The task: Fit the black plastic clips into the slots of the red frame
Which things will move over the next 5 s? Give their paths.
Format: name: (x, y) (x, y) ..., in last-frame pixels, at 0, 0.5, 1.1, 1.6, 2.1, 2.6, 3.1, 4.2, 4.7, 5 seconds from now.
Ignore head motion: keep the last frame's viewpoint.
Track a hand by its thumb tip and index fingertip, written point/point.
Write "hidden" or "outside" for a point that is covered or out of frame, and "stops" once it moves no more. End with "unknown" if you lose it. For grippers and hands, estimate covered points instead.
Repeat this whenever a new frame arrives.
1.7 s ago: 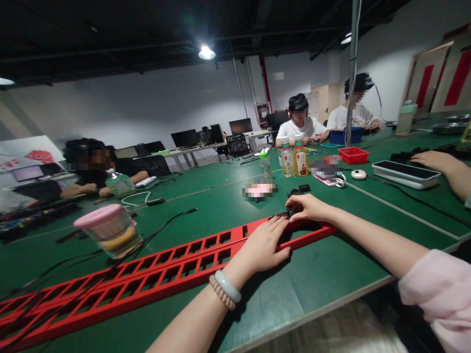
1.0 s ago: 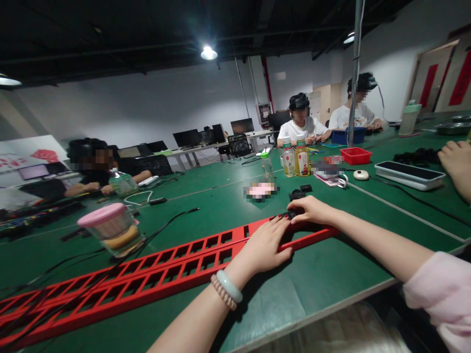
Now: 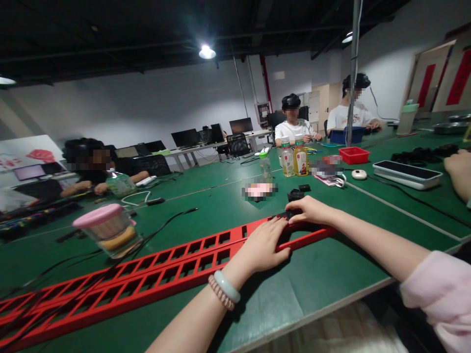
right hand: (290, 224)/(285, 213) (290, 223)/(285, 215) (289, 223)/(284, 213) (289, 224)/(284, 215) (288, 223)/(283, 213) (298, 187)/(292, 185) (293, 203)/(288, 193) (307, 200)/(305, 196) (303, 202)/(303, 200) (300, 196)/(297, 195)

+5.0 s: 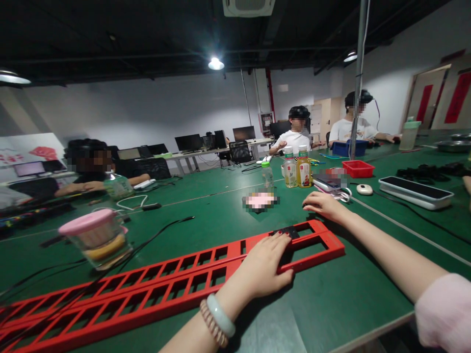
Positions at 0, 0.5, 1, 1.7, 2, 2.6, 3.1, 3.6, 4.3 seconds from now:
black plastic clip: (308, 208) (304, 214) (298, 225) (298, 229) stops
right hand: (305, 210)/(302, 208) (302, 221)/(300, 215) (303, 233)/(294, 217) (305, 237)/(292, 221) (305, 238)/(292, 222) (305, 238)/(292, 224) (306, 238)/(296, 229) (305, 235)/(300, 232) (332, 206)/(317, 201)

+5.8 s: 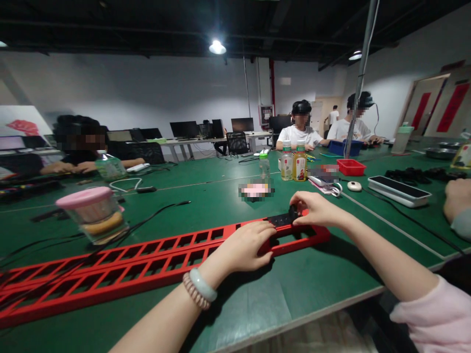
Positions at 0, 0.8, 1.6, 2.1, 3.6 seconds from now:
black plastic clip: (293, 212) (276, 237) stops
left hand: (271, 255)/(280, 235) (271, 255)/(275, 248) (270, 255)/(274, 245) stops
right hand: (297, 224)/(291, 208) (277, 251)/(271, 233) (278, 247)/(272, 233) (279, 247)/(273, 241) (286, 224)/(285, 222)

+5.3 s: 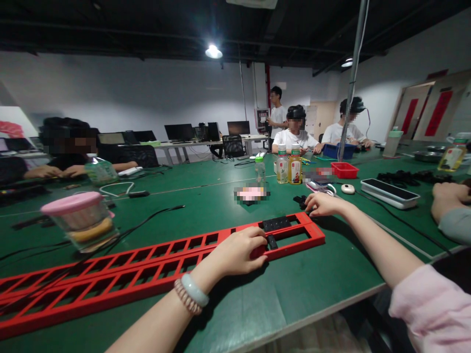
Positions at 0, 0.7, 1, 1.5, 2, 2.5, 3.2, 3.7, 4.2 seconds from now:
black plastic clip: (307, 207) (295, 216) (288, 226) (280, 235) (279, 238) (279, 239) (279, 241) stops
right hand: (312, 216)/(307, 214) (299, 225)/(292, 211) (292, 238)/(285, 223) (284, 251)/(275, 233) (283, 250)/(273, 231) (282, 252)/(271, 236) (282, 251)/(274, 243) (283, 251)/(276, 247) (285, 257)/(279, 248)

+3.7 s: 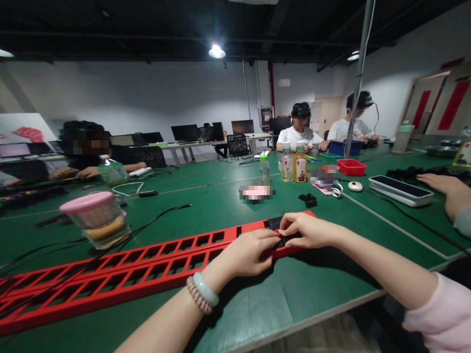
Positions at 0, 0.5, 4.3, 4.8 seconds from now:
right hand: (289, 248)/(282, 244) (290, 254)/(284, 245) (314, 209)/(304, 208) (311, 210)/(303, 209)

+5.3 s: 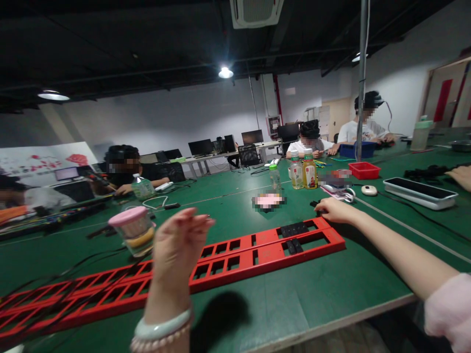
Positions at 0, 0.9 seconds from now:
black plastic clip: (319, 209) (306, 236)
right hand: (323, 213)/(313, 212) (308, 251)/(304, 233)

